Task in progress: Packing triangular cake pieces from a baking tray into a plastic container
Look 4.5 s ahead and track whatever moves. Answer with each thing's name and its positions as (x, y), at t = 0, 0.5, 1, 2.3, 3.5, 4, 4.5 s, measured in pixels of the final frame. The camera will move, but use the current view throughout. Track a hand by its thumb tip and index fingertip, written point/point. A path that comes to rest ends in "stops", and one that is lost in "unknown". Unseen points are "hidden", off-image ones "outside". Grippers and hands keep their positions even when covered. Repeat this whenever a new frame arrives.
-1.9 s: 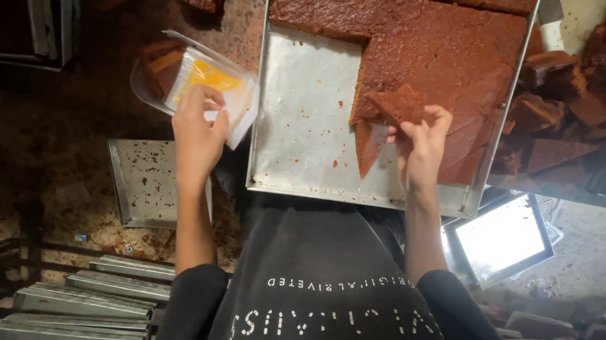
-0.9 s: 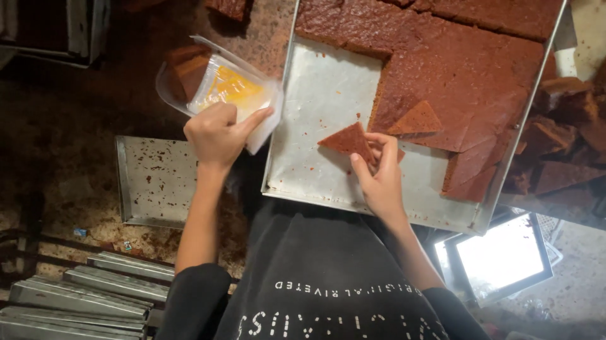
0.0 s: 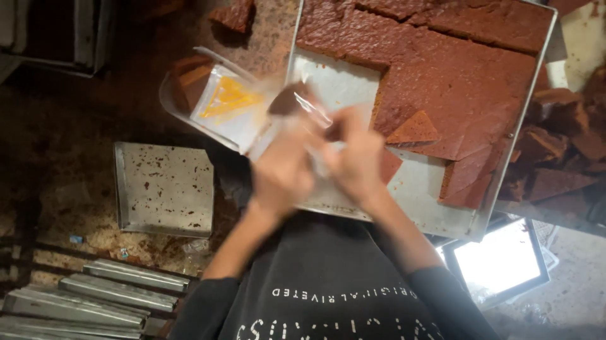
triangular cake piece: (414, 130) (414, 130) (414, 130) (412, 132) (381, 137) hidden hidden
clear plastic wrapper: hidden hidden hidden (244, 119) (387, 157) hidden hidden
left hand: (309, 151)/(326, 131) (266, 113)/(256, 103) (265, 112)/(250, 128) (239, 129)/(234, 120) (389, 200)/(417, 183) (263, 124)/(259, 125) (263, 118)/(251, 122)
right hand: (311, 124)/(332, 105) outside/(596, 2) (589, 58)/(601, 47) (431, 136)/(429, 133) (387, 142)/(390, 127) (604, 54)/outside (571, 82)/(602, 71)

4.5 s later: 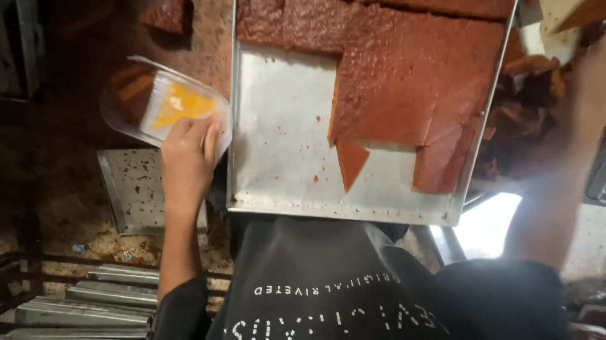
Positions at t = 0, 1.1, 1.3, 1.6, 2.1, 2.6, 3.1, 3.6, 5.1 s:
triangular cake piece: (350, 161) (349, 155) (338, 170) (305, 176) (350, 160) (316, 150) (318, 159) (300, 164) hidden
triangular cake piece: (582, 15) (267, 190) (267, 190) (267, 190) hidden hidden hidden hidden hidden
clear plastic wrapper: hidden hidden hidden hidden hidden hidden (201, 138) (290, 149) hidden
left hand: (222, 122)/(211, 127) (218, 126)/(202, 136) (202, 114)/(192, 138) (197, 134)/(188, 123) (202, 139)/(206, 133) (204, 135)/(214, 117) (207, 146)/(215, 123) (281, 159)/(300, 136) (203, 114)/(193, 150)
right hand: (549, 52)/(582, 37) (342, 167)/(360, 148) (339, 181)/(327, 165) (308, 186)/(300, 165) (346, 174)/(360, 154) (308, 164)/(312, 163) (322, 174)/(350, 144) (301, 169)/(301, 146) (434, 177)/(447, 170)

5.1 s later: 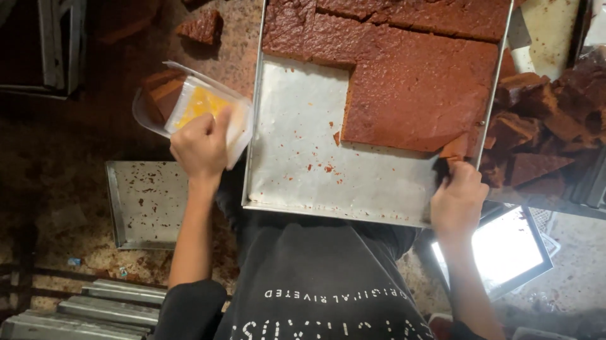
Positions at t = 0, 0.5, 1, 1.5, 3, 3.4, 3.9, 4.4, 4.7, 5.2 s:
triangular cake piece: (455, 148) (330, 144) (405, 98) (399, 60) stops
triangular cake piece: hidden (316, 166) (316, 166) (321, 179) (407, 94) (407, 94) (407, 94) (401, 95) (404, 104) (404, 104)
left hand: (224, 110)/(211, 145) (218, 130)/(226, 117) (211, 137)/(223, 106) (213, 140)/(226, 110) (211, 122)/(212, 99) (209, 119)/(213, 97) (215, 119)/(216, 99) (213, 118)/(214, 98) stops
right hand: (438, 176)/(450, 168) (337, 156)/(358, 138) (416, 115)/(436, 97) (316, 155)/(335, 152) unknown

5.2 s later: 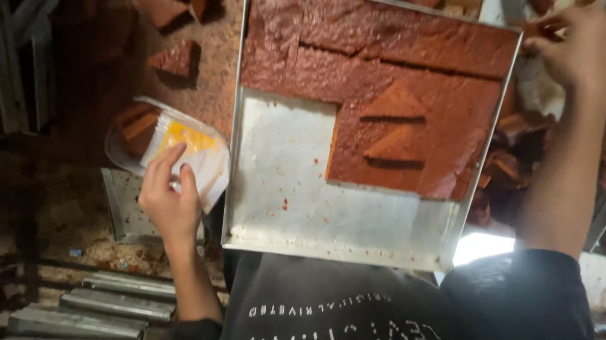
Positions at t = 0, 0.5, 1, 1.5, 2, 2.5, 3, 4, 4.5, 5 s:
triangular cake piece: (394, 103) (394, 103) (394, 103) (394, 103) (394, 103) (394, 103) (385, 116) (314, 192) (300, 199) hidden
triangular cake piece: hidden hidden (522, 46) (459, 106) (405, 92) (388, 96) (378, 110) (313, 186) hidden hidden
clear plastic wrapper: hidden hidden hidden hidden hidden hidden hidden (298, 199) (315, 225) hidden
left hand: (181, 167)/(184, 146) (183, 165)/(185, 146) (176, 168)/(178, 148) (172, 174)/(173, 153) (170, 179)/(171, 158) (162, 192)/(161, 172) (163, 207)/(163, 187) (280, 204)/(297, 180) (321, 267)/(343, 262) (216, 174)/(212, 173)

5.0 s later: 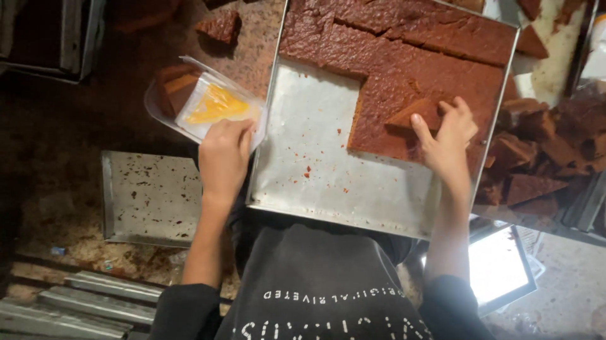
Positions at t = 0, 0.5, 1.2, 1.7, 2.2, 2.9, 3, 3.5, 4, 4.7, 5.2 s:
triangular cake piece: (415, 116) (390, 120) (303, 157) hidden hidden hidden hidden hidden hidden hidden hidden
triangular cake piece: hidden hidden hidden hidden (359, 128) (340, 141) (334, 139) (326, 143) stops
triangular cake piece: hidden hidden hidden hidden hidden hidden hidden (367, 140) (257, 131) (294, 132) (289, 146)
clear plastic wrapper: hidden hidden (299, 143) (345, 200) hidden hidden hidden hidden hidden hidden hidden
clear plastic wrapper: hidden hidden hidden hidden hidden hidden hidden hidden hidden (278, 128) (306, 156)
left hand: (253, 129)/(248, 128) (223, 124)/(218, 126) (290, 146)/(304, 116) (330, 205)/(346, 189) (257, 130)/(241, 131) (236, 132)/(228, 131) (234, 130)/(225, 124) (225, 124)/(228, 118) (240, 139)/(249, 100) (277, 141)/(293, 104) (330, 195)/(347, 183)
right hand: (416, 118)/(442, 108) (389, 131)/(415, 113) (302, 171)/(302, 144) (347, 166)/(335, 155) (338, 151)/(348, 131) (342, 154)/(344, 155) (339, 159)/(350, 157) (373, 150)/(396, 136) (264, 156)/(260, 132) (311, 155)/(306, 144) (323, 144)/(310, 125)

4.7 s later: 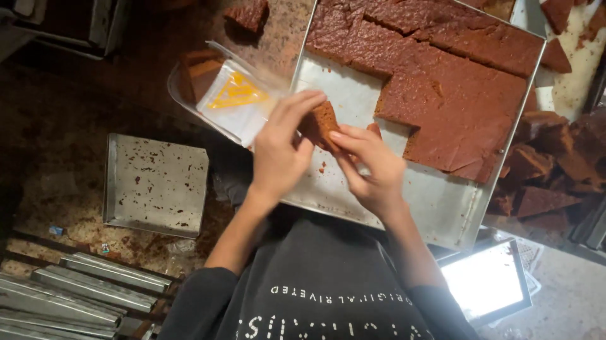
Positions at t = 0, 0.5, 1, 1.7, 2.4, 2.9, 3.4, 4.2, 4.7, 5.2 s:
triangular cake piece: (374, 130) (374, 130) (374, 130) (365, 128) (306, 97) hidden hidden hidden hidden hidden
triangular cake piece: (321, 124) (316, 137) hidden hidden hidden hidden hidden hidden hidden hidden
triangular cake piece: hidden hidden hidden hidden hidden (397, 91) (387, 113) (289, 115) (312, 126) hidden
clear plastic wrapper: (305, 118) (332, 149) hidden hidden hidden hidden hidden hidden hidden hidden
clear plastic wrapper: hidden hidden hidden (250, 107) (331, 144) hidden hidden hidden hidden hidden
clear plastic wrapper: hidden hidden hidden hidden hidden hidden hidden (266, 98) (300, 117) hidden
left hand: (301, 132)/(324, 95) (353, 190)/(373, 178) (277, 109)/(246, 127) (254, 111)/(248, 103) (337, 178)/(355, 165) (275, 103)/(249, 125) (270, 109)/(243, 129) (263, 129)/(277, 90) (315, 146)/(341, 127) (276, 114)/(268, 104)
right hand: (335, 149)/(332, 137) (350, 139)/(338, 118) (366, 125)/(406, 112) (364, 130)/(380, 124) (340, 127)/(335, 109) (365, 108)/(387, 100) (384, 138)/(390, 129) (288, 141)/(298, 118) (334, 149)/(339, 138) (436, 88)/(506, 53)

